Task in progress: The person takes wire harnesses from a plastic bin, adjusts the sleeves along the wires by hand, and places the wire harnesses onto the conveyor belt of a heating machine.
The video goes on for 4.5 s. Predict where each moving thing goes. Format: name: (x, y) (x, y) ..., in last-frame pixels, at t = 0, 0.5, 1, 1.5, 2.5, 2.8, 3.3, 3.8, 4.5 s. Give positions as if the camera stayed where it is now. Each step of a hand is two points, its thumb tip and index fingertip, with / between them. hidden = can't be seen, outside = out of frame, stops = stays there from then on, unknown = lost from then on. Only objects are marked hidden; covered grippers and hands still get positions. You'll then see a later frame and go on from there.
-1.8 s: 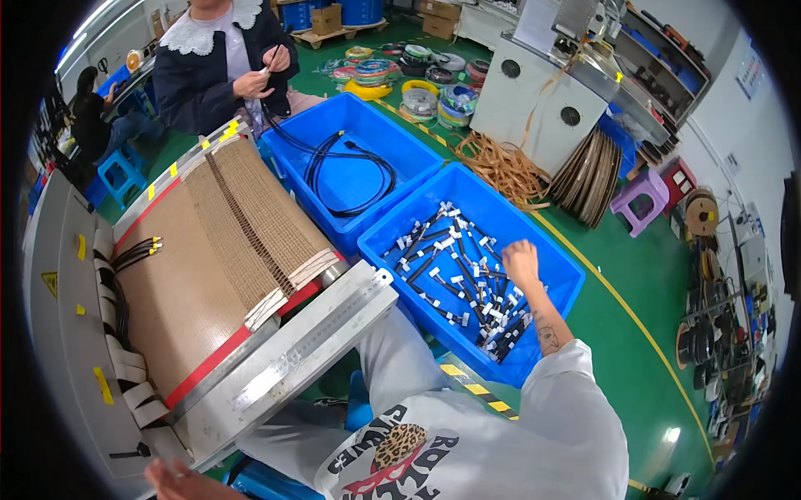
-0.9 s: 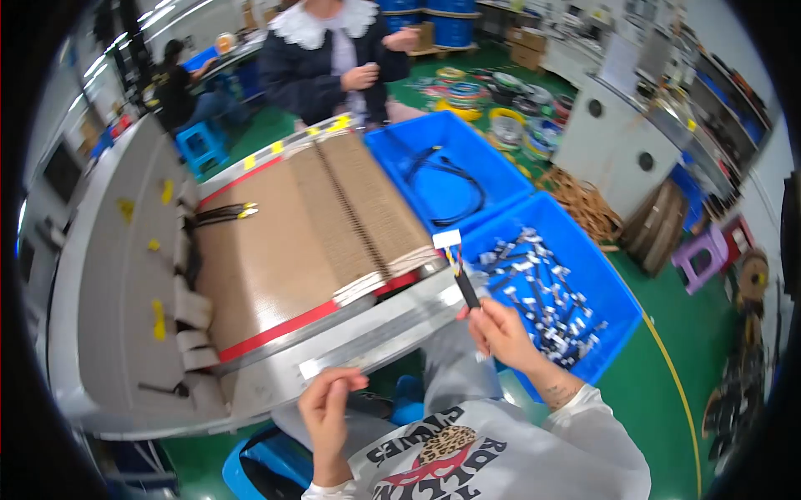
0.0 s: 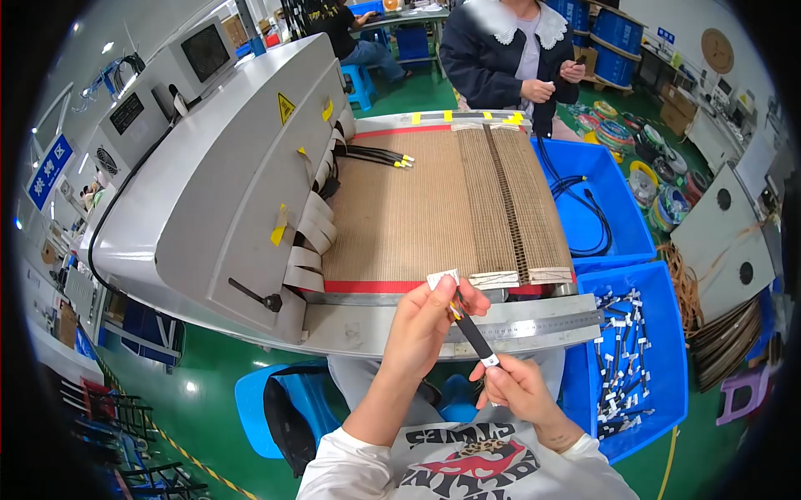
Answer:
black-sleeved wire harness with white connectors: (478, 343) (481, 333) (491, 326) (476, 311) (491, 316) (523, 364) (493, 338) (489, 340) (497, 336)
left hand: (439, 279)/(472, 290) (442, 263)/(476, 269) (479, 317)/(509, 318) (462, 297)/(488, 294) (455, 326)/(463, 302) (506, 379)/(525, 374) (490, 342)/(503, 332) (473, 334)/(504, 330) (480, 290)/(502, 283)
right hand: (492, 369)/(476, 376) (487, 356)/(478, 367) (500, 363)/(482, 360) (490, 366)/(470, 352) (572, 302)/(561, 291) (567, 297)/(545, 289) (498, 364)/(498, 338) (492, 374)/(497, 371) (502, 374)/(508, 368)

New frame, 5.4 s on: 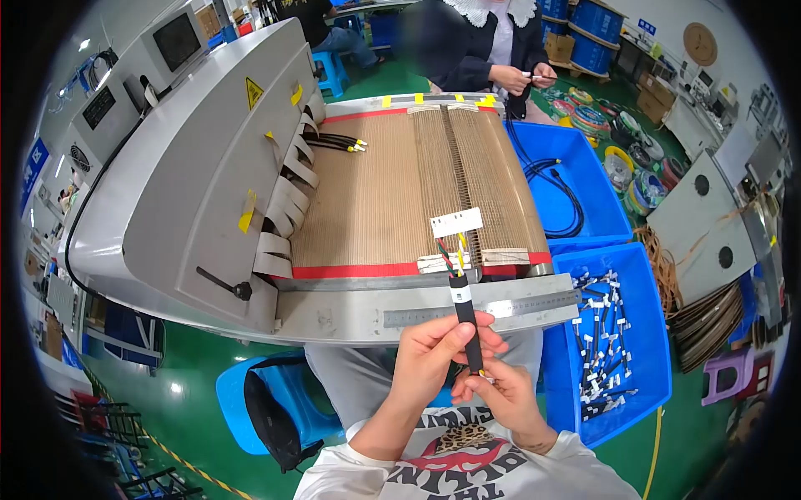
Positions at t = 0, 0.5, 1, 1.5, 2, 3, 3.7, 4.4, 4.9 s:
black-sleeved wire harness with white connectors: (467, 317) (468, 318) (475, 326) (504, 327) (499, 329) (499, 322) (472, 312) (451, 284) (468, 282)
left hand: (467, 324)/(487, 318) (467, 321)/(485, 314) (467, 253)/(490, 267) (475, 275)/(512, 266) (483, 306)/(504, 300) (483, 297)/(503, 294) (468, 248)/(490, 257) (432, 212)/(448, 217) (439, 222)/(482, 221)
right hand: (469, 380)/(460, 373) (469, 382)/(455, 374) (477, 360)/(461, 342) (499, 358)/(477, 357) (500, 360)/(479, 361) (496, 351)/(477, 351) (481, 364)/(469, 353) (469, 340)/(455, 341) (476, 348)/(462, 334)

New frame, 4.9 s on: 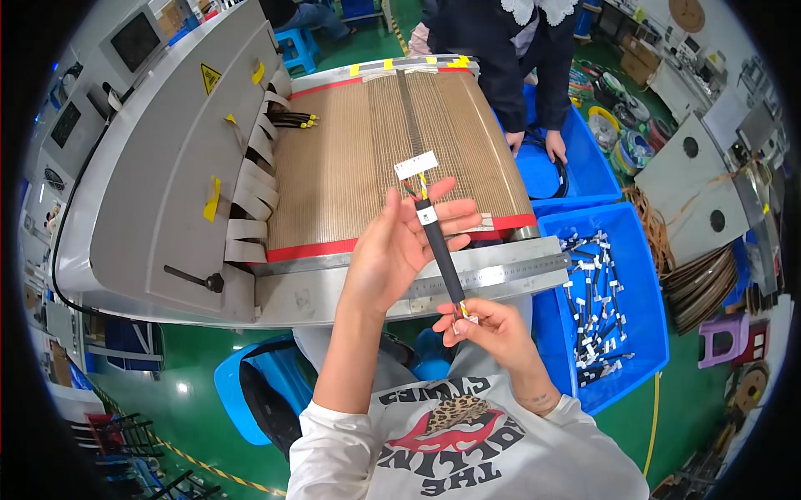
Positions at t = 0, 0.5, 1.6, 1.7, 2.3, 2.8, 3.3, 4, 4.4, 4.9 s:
black-sleeved wire harness with white connectors: (442, 252) (442, 261) (466, 306) (466, 300) (455, 289) (419, 253) (422, 242) (478, 198) (490, 162) (484, 164)
left hand: (400, 189)/(453, 184) (432, 225)/(457, 227) (460, 274)/(483, 300) (463, 283)/(489, 297) (460, 284)/(474, 299) (422, 244)/(440, 234) (430, 256)/(448, 255) (445, 235)/(451, 213) (402, 279)/(421, 267) (411, 301)/(425, 291)
right hand: (458, 323)/(442, 308) (450, 330)/(436, 320) (485, 251)/(457, 257) (488, 243)/(461, 249) (458, 263)/(438, 265) (444, 299)/(435, 294) (451, 295)/(439, 293) (490, 238)/(485, 235) (497, 174)/(498, 179) (583, 199)/(582, 200)

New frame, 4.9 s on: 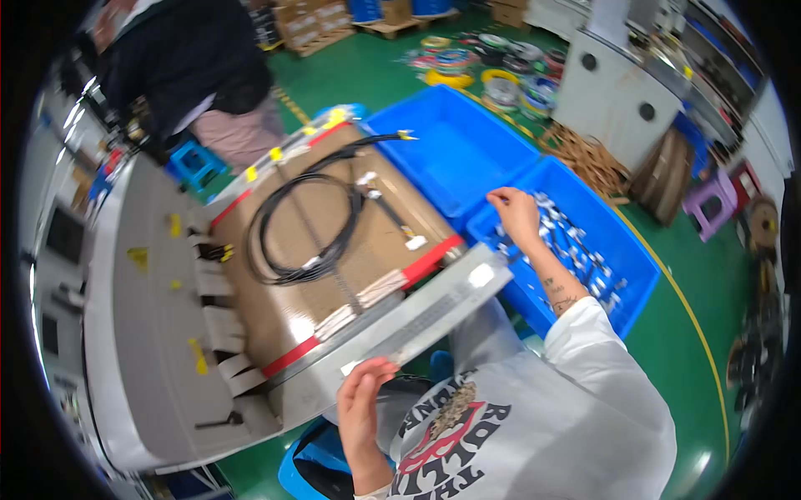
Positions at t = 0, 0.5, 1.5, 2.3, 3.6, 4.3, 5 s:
black-sleeved wire harness with white connectors: hidden hidden (438, 366) (441, 369) (444, 360) (412, 350) (408, 350)
left hand: (369, 375)/(379, 360) (426, 356)/(436, 350) (403, 330)/(420, 332) (406, 334)/(423, 332) (418, 352)/(436, 336) (365, 322)/(387, 315) (367, 315)/(385, 311)
right hand: (490, 197)/(492, 196) (560, 264)/(564, 261) (441, 371)/(431, 375) (432, 363)/(419, 369) (444, 363)/(436, 375) (448, 355)/(433, 362) (452, 388)/(445, 388)

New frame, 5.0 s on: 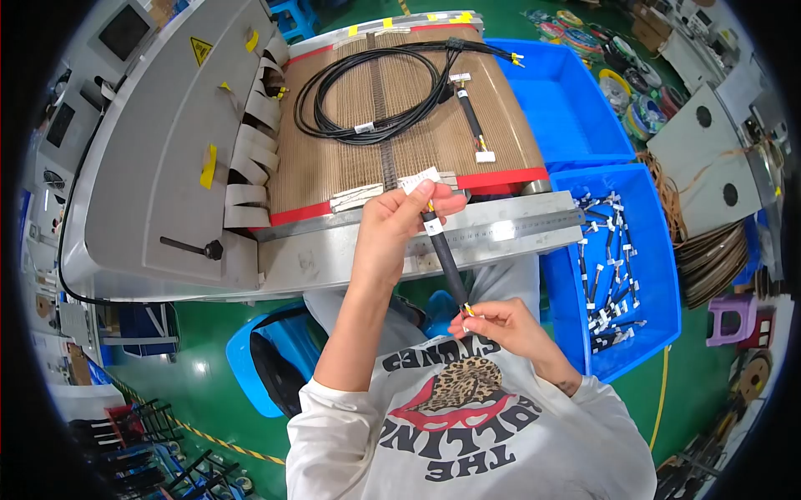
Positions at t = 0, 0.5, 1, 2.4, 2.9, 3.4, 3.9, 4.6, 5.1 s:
black-sleeved wire harness with white connectors: (444, 254) (473, 212) (495, 113) (483, 118) stops
black-sleeved wire harness with white connectors: hidden hidden hidden (632, 290) (624, 275) (490, 281) (491, 279) (489, 281) (480, 267)
left hand: (427, 182)/(446, 194) (420, 174)/(434, 168) (390, 229)/(401, 213) (462, 276)/(471, 277) (503, 258)/(510, 257) (454, 219)/(464, 221) (475, 261)/(486, 251) (477, 259)/(486, 251) (464, 248)/(475, 240)
right hand: (467, 323)/(457, 321) (490, 248)/(483, 241) (500, 123)/(505, 122) (639, 284)/(638, 280) (632, 257)/(633, 235) (496, 298)/(482, 291) (499, 292)/(482, 287) (492, 320)/(478, 300) (496, 327)/(481, 309)

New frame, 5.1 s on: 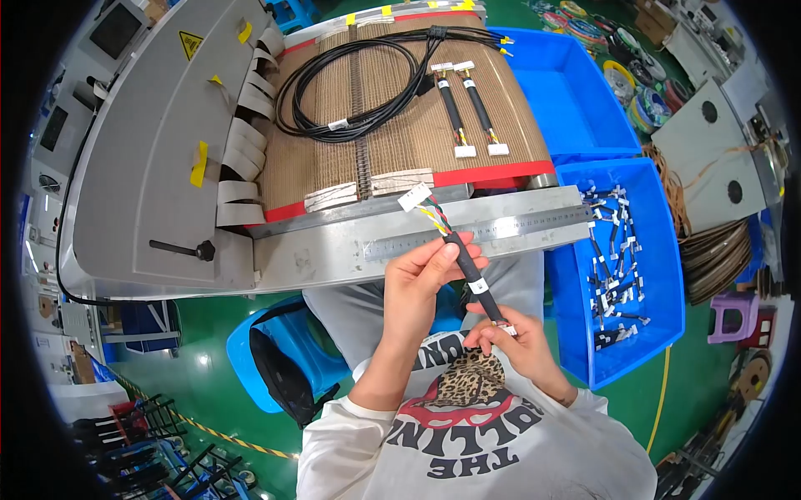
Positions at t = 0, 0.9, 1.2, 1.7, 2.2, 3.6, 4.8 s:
black-sleeved wire harness with white connectors: (468, 266) (466, 270) (494, 263) (534, 284) (527, 282) (459, 283) (492, 269)
left hand: (450, 246)/(463, 237) (396, 217)/(417, 213) (410, 243)/(429, 234) (488, 357)/(497, 346) (499, 354)/(503, 349) (439, 222)/(455, 225) (480, 276)/(508, 265)
right hand: (486, 329)/(471, 309) (525, 315)/(512, 308) (566, 284)/(556, 268) (569, 232)/(556, 227) (548, 222)/(538, 223) (478, 316)/(464, 310) (505, 308)/(487, 300)

